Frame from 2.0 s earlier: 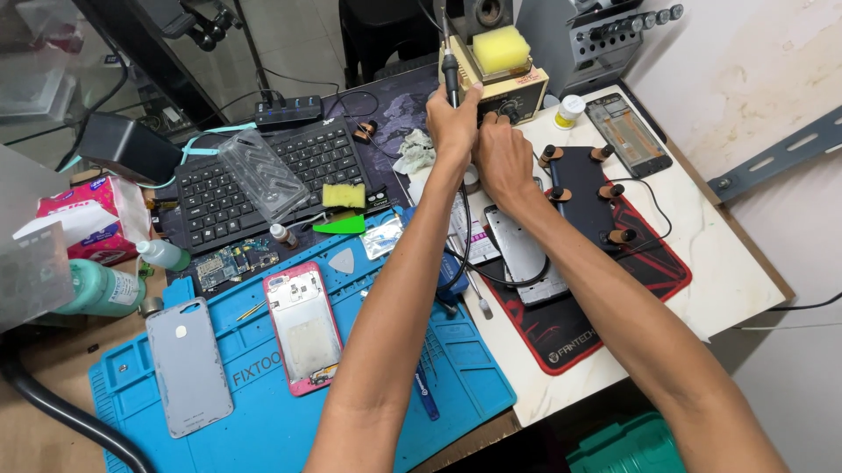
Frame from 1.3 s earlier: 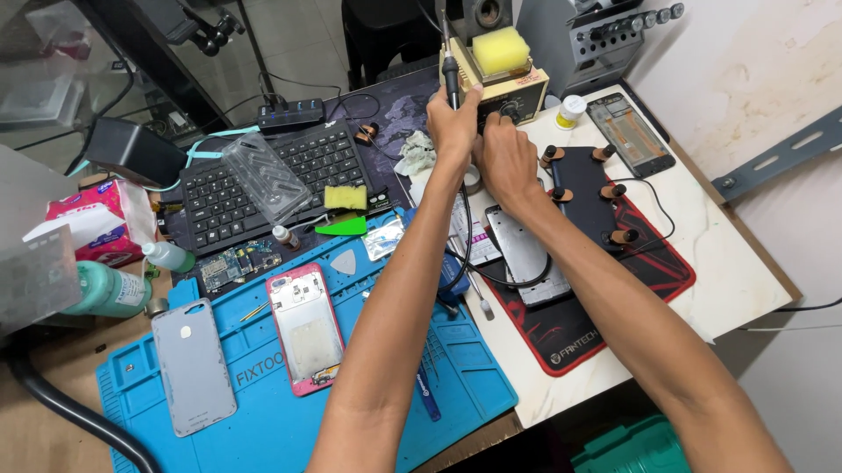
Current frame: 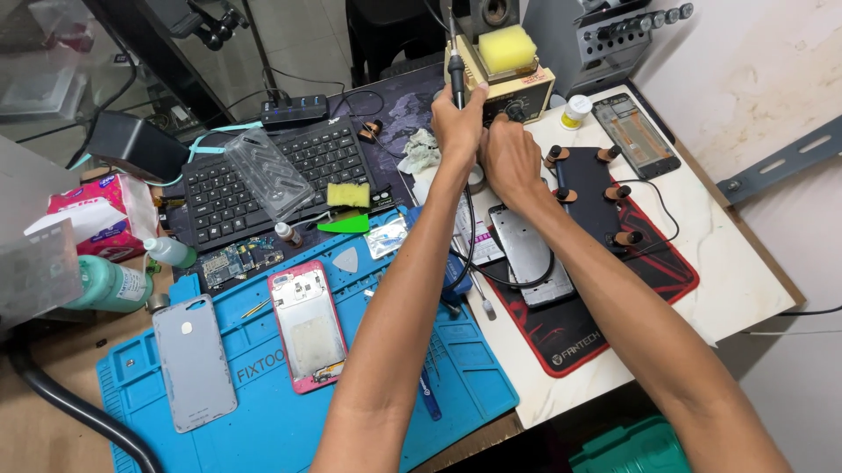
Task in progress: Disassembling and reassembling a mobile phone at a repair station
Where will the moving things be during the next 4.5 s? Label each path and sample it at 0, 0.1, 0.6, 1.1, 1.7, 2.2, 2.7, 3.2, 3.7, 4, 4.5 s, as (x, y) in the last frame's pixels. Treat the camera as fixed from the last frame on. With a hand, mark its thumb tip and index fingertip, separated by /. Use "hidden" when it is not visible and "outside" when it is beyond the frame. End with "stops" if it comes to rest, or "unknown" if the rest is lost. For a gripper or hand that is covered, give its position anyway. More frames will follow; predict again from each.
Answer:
left hand: (481, 84)/(476, 86) (481, 84)/(477, 89) (481, 83)/(477, 90) (481, 83)/(477, 88) (481, 83)/(478, 89) (483, 84)/(482, 100) (484, 84)/(483, 94) (484, 83)/(483, 101) (484, 85)/(482, 102) (484, 83)/(482, 94) (485, 82)/(478, 83)
right hand: (489, 132)/(500, 143) (485, 128)/(499, 144) (488, 133)/(503, 138) (486, 134)/(502, 139) (487, 133)/(500, 136) (486, 131)/(503, 136) (500, 132)/(492, 132) (493, 143)/(507, 148) (492, 143)/(509, 147) (546, 90)/(541, 109) (545, 47)/(554, 38)

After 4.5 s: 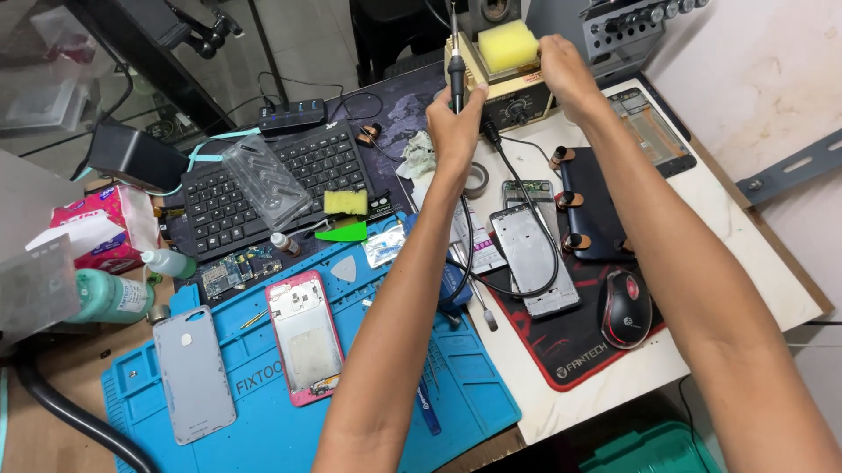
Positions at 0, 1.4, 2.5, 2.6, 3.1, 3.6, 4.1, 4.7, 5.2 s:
black soldering iron with cord: (457, 76) (452, 78) (447, 85) (449, 85) (446, 85) (446, 84) (446, 85) (489, 80) (567, 48)
left hand: (481, 83)/(475, 83) (478, 82)/(478, 92) (477, 86)/(477, 100) (479, 86)/(481, 98) (478, 86)/(476, 104) (477, 84)/(473, 106) (475, 84)/(466, 92) (480, 63)/(524, 61) (546, 53)/(573, 56)
right hand: (546, 43)/(556, 33) (555, 25)/(546, 32) (489, 143)/(506, 156) (489, 143)/(503, 158) (488, 144)/(509, 159) (486, 144)/(511, 156) (498, 158)/(496, 135) (530, 138)/(522, 114) (603, 65)/(599, 46)

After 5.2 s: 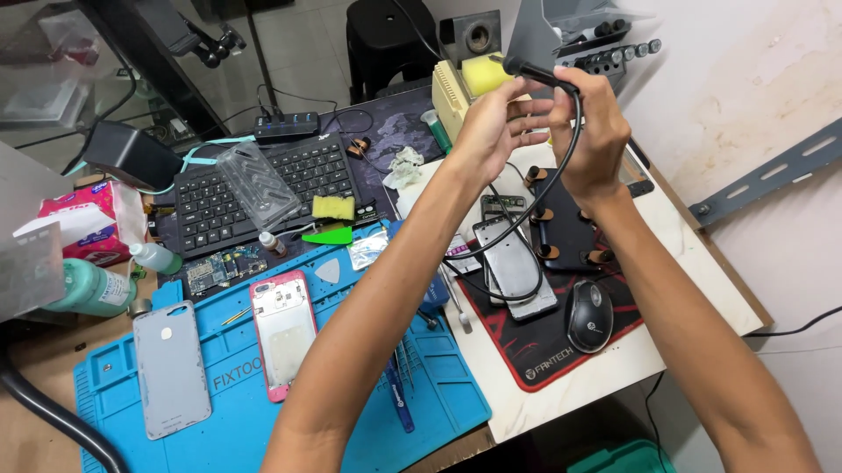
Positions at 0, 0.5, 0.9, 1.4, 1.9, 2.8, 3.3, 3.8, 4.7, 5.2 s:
black soldering iron with cord: (529, 71) (503, 36) (472, 34) (475, 34) (497, 60) stops
black precision screwdriver: (426, 317) (426, 317) (426, 317) (426, 317) (426, 317) (426, 317) (426, 317) (426, 317) (426, 317) (394, 285)
left hand: (520, 81)/(544, 85) (472, 88)/(494, 89) (459, 87)/(485, 100) (441, 100)/(467, 112) (447, 110)/(472, 124) (499, 93)/(503, 112) (491, 144)/(486, 146) (379, 155)/(378, 175) (258, 265)/(257, 273) (353, 305)/(346, 307)
right hand: (565, 92)/(562, 76) (538, 41)/(528, 28) (495, 38)/(499, 39) (464, 76)/(497, 40) (465, 93)/(499, 69) (494, 100)/(519, 79) (486, 136)/(511, 73) (463, 212)/(507, 249) (379, 283)/(374, 276) (383, 295)/(379, 272)

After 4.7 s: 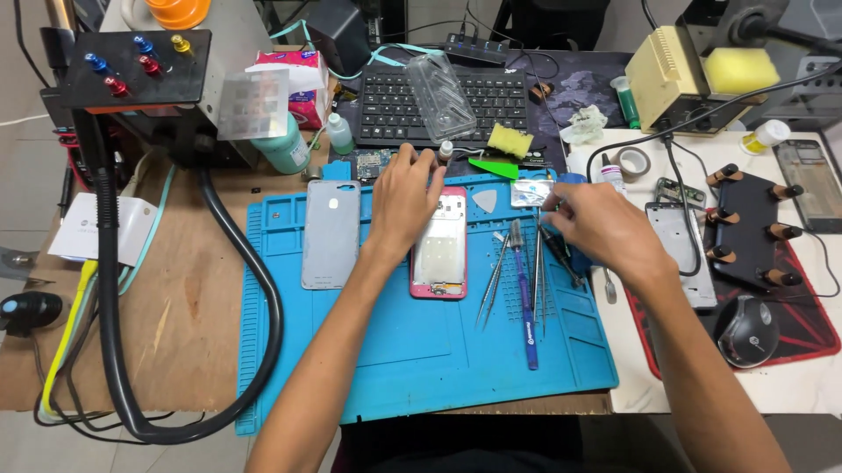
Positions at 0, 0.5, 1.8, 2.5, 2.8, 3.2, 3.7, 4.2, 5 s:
pink phone frame: (441, 247) (441, 247) (441, 247) (441, 247) (441, 247) (446, 243) (450, 240) (438, 209) (447, 212)
black precision screwdriver: (562, 258) (552, 234) (566, 212) (517, 192) (505, 198) (489, 204) (496, 203) (528, 161) (511, 160)
left hand: (439, 169)/(433, 177) (524, 235)/(515, 235) (533, 231)/(535, 216) (448, 185)/(442, 192) (430, 186)/(416, 188) (431, 184)/(423, 182) (456, 198)/(451, 190) (423, 168)/(428, 162) (412, 151)/(463, 138)
right hand: (555, 224)/(546, 217) (541, 239)/(542, 216) (573, 184)/(568, 180) (503, 194)/(489, 194) (487, 212)/(486, 206) (469, 223)/(468, 218) (478, 214)/(482, 214) (524, 174)/(507, 156) (494, 167)/(487, 157)

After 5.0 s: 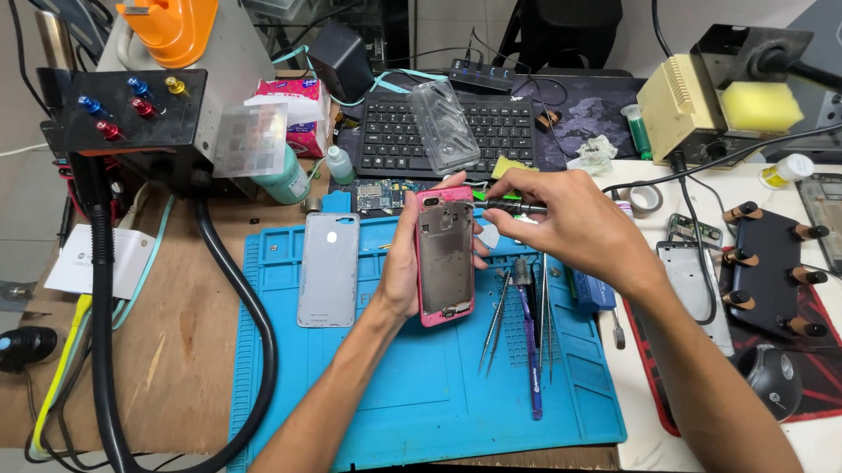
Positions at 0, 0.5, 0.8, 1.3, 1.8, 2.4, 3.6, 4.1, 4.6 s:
pink phone frame: (446, 256) (449, 257) (455, 259) (454, 270) (438, 290) stops
black precision screwdriver: (513, 206) (513, 207) (520, 206) (506, 216) (471, 196) (450, 204) stops
left hand: (409, 193)/(464, 176) (413, 193)/(468, 178) (430, 205)/(468, 181) (436, 202)/(470, 189) (432, 233)/(456, 219) (436, 241)/(452, 223) (436, 234)/(445, 217) (430, 229)/(441, 219) (438, 235)/(444, 222)
right hand: (495, 213)/(488, 201) (495, 213)/(490, 201) (500, 198)/(507, 229) (492, 220)/(501, 202) (455, 212)/(452, 193) (445, 211)/(456, 198) (446, 206)/(453, 194) (446, 206)/(451, 189) (454, 189)/(455, 171)

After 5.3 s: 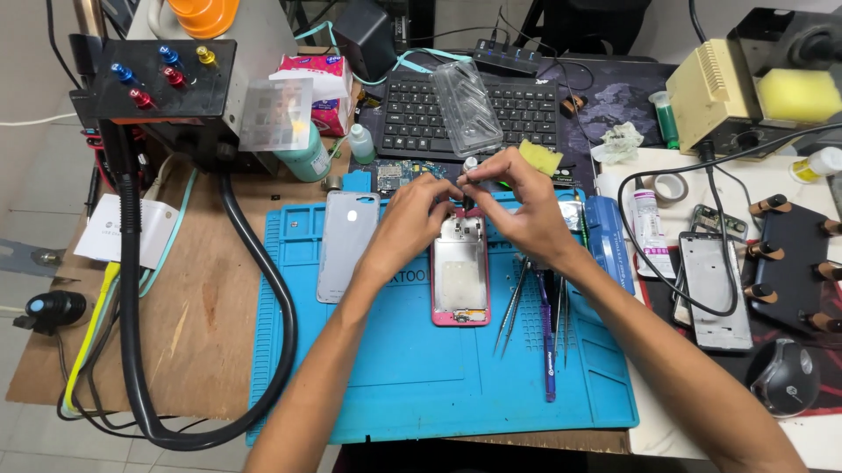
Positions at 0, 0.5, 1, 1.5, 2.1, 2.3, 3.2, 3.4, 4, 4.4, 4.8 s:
black precision screwdriver: (468, 188) (471, 179) (469, 183) (470, 186) (478, 174) (472, 183) (468, 189) (469, 189) (474, 183) (480, 185) (503, 205)
right hand: (465, 189)/(471, 175) (463, 187)/(475, 169) (469, 183)/(477, 161) (471, 184)/(473, 168) (491, 164)/(494, 145) (478, 175)/(480, 157) (470, 186)/(477, 173) (470, 186)/(477, 173) (479, 179)/(478, 160) (489, 185)/(486, 160) (501, 212)/(499, 200)

